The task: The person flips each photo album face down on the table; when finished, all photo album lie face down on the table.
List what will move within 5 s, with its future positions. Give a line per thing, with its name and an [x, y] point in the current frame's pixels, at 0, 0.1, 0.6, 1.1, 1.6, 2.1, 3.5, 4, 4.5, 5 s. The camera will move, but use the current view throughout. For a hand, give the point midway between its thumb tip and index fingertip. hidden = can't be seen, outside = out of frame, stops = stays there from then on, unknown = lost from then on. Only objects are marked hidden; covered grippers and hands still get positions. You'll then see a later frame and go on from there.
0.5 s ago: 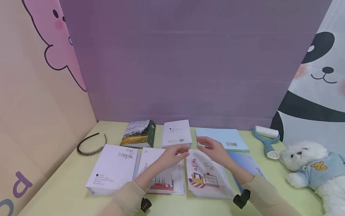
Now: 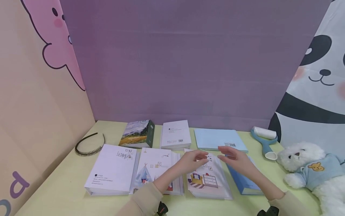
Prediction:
blue Polaroid photo album: [249, 174] [249, 174] [249, 174] [249, 174] [248, 173] [247, 173] [243, 162] [247, 163] [249, 166] [249, 169]
left hand: [214, 155] [217, 156] [230, 163] [237, 169] [238, 170] [238, 170] [241, 163] [241, 168] [248, 171] [247, 178]
right hand: [223, 151] [227, 152] [242, 165] [245, 174] [246, 178] [245, 178] [252, 160] [261, 159] [264, 158] [267, 162]

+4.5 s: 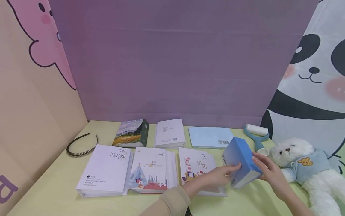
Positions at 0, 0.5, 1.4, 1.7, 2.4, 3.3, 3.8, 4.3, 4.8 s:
blue Polaroid photo album: [241, 163] [242, 165] [243, 171] stops
left hand: [241, 168] [240, 175] [242, 179] [242, 178] [241, 175] [215, 158] [193, 151] [186, 157] [188, 162]
right hand: [256, 154] [259, 158] [261, 169] [260, 167] [259, 166] [232, 159] [214, 162] [208, 168] [209, 173]

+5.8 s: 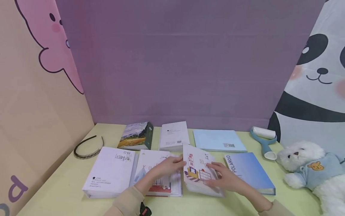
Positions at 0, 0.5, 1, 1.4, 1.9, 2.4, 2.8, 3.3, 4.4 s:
room illustration photo album with peach spine: [203, 170] [199, 167] [196, 166] [194, 162] [199, 160] [199, 161] [202, 162] [208, 164] [209, 172]
left hand: [193, 157] [192, 150] [189, 148] [192, 147] [197, 149] [196, 151] [199, 154] [206, 156] [202, 172]
right hand: [211, 170] [208, 166] [201, 161] [202, 155] [207, 153] [209, 152] [212, 150] [219, 151] [227, 164]

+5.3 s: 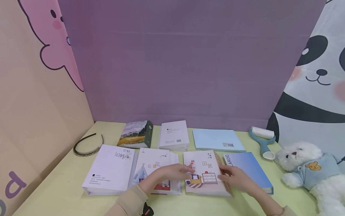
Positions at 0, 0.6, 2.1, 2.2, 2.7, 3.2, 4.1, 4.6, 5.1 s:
tent illustration photo album with blue-gray spine: [156, 171] [156, 171] [156, 171] [156, 171] [156, 171] [156, 171] [155, 170] [149, 167] [147, 165]
right hand: [222, 169] [222, 168] [201, 158] [198, 158] [183, 160] [174, 166] [173, 170] [165, 167] [160, 166]

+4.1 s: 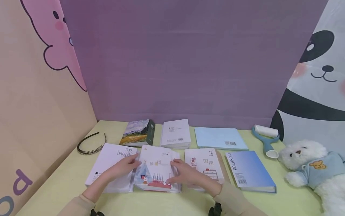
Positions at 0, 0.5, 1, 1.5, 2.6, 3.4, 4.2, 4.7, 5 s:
tent illustration photo album with blue-gray spine: [156, 169] [151, 165] [148, 163] [148, 162] [145, 157] [149, 159] [157, 164] [156, 167] [157, 168]
left hand: [148, 156] [146, 153] [145, 147] [146, 143] [150, 145] [152, 150] [159, 165] [157, 170] [158, 170]
right hand: [175, 169] [167, 165] [162, 165] [160, 162] [158, 149] [161, 151] [175, 153] [175, 160] [178, 162]

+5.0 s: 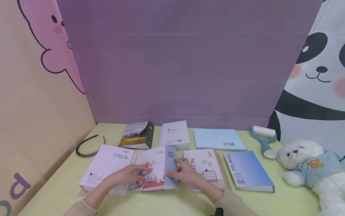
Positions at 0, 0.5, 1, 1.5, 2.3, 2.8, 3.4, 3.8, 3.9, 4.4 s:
right hand: [177, 163] [180, 168] [177, 167] [177, 166] [167, 159] [150, 161] [136, 163] [131, 168] [132, 172] [129, 169]

